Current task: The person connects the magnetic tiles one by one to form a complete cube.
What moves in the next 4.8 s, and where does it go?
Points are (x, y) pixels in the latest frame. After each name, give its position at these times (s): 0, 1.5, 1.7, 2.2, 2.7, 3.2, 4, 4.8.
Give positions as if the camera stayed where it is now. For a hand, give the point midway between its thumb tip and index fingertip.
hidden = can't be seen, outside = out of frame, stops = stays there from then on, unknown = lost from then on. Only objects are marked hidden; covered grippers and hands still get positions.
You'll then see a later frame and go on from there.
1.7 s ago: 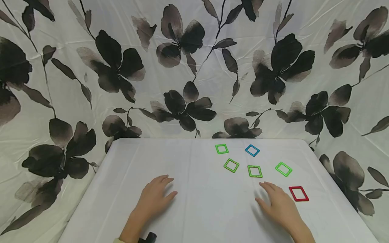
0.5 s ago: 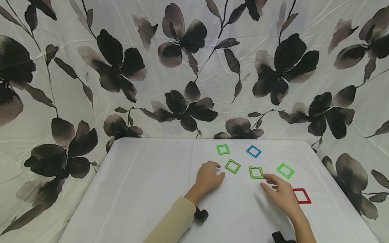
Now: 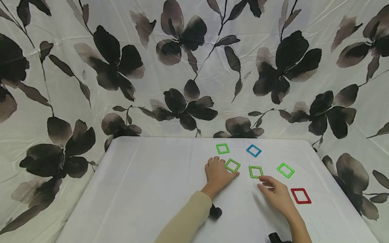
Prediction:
green square magnetic tile: (233, 165) (218, 176) (216, 176) (205, 180) (196, 185) stops
green and red square magnetic tile: (256, 172) (256, 172) (256, 172) (256, 172) (256, 173) (254, 174) (233, 174) (209, 175)
left hand: (225, 166) (210, 174) (209, 175) (198, 179) (188, 184) stops
right hand: (252, 180) (247, 180) (249, 178) (256, 172) (256, 176) (255, 175) (232, 171) (209, 171)

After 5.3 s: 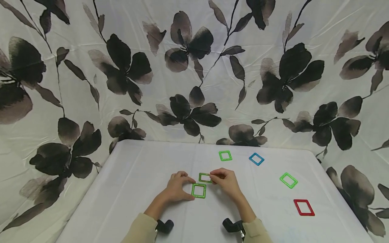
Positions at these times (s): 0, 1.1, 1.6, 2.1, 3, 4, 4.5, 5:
green and red square magnetic tile: (206, 178) (200, 179) (199, 180) (199, 179) (199, 180) (200, 183) stops

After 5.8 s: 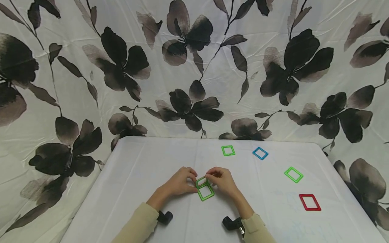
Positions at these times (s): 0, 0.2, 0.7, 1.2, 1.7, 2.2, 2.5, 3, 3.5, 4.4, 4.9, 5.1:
bright green square magnetic tile: (294, 175) (294, 175) (294, 175) (294, 175) (294, 175) (294, 175) (294, 175) (294, 175) (294, 175) (292, 175) (279, 171) (270, 170)
left hand: (191, 188) (191, 189) (197, 185) stops
right hand: (200, 174) (201, 175) (202, 174) (203, 174) (207, 174) (227, 163) (247, 158) (283, 163) (291, 176) (293, 173) (278, 166) (268, 165)

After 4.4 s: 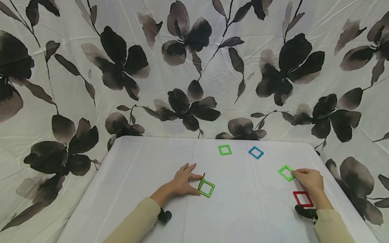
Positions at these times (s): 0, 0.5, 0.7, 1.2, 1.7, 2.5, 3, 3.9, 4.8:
bright green square magnetic tile: (287, 173) (275, 169) (266, 167) (242, 170) (223, 172) (215, 176) (210, 178) stops
right hand: (287, 172) (273, 164) (264, 164) (239, 166) (222, 170) (214, 174) (210, 176) (207, 176) (206, 173)

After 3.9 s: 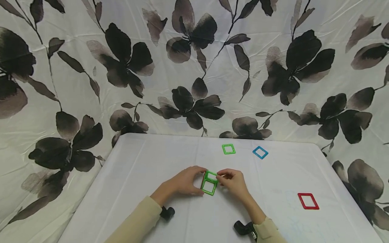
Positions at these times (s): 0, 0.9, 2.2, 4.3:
green and red square magnetic tile: (204, 180) (203, 183) (204, 185) (208, 187)
left hand: (200, 180) (200, 171) (200, 173) (197, 178)

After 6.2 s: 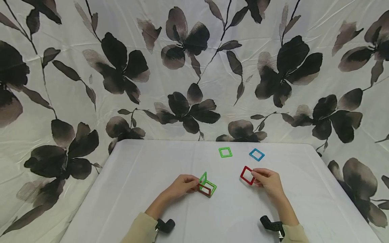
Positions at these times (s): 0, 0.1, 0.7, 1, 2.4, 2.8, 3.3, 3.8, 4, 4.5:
red square magnetic tile: (248, 175) (244, 174) (224, 175) (219, 175) (212, 179) stops
right hand: (245, 171) (240, 171) (222, 170) (216, 171) (210, 177) (210, 177) (209, 177) (210, 173) (216, 168) (224, 157)

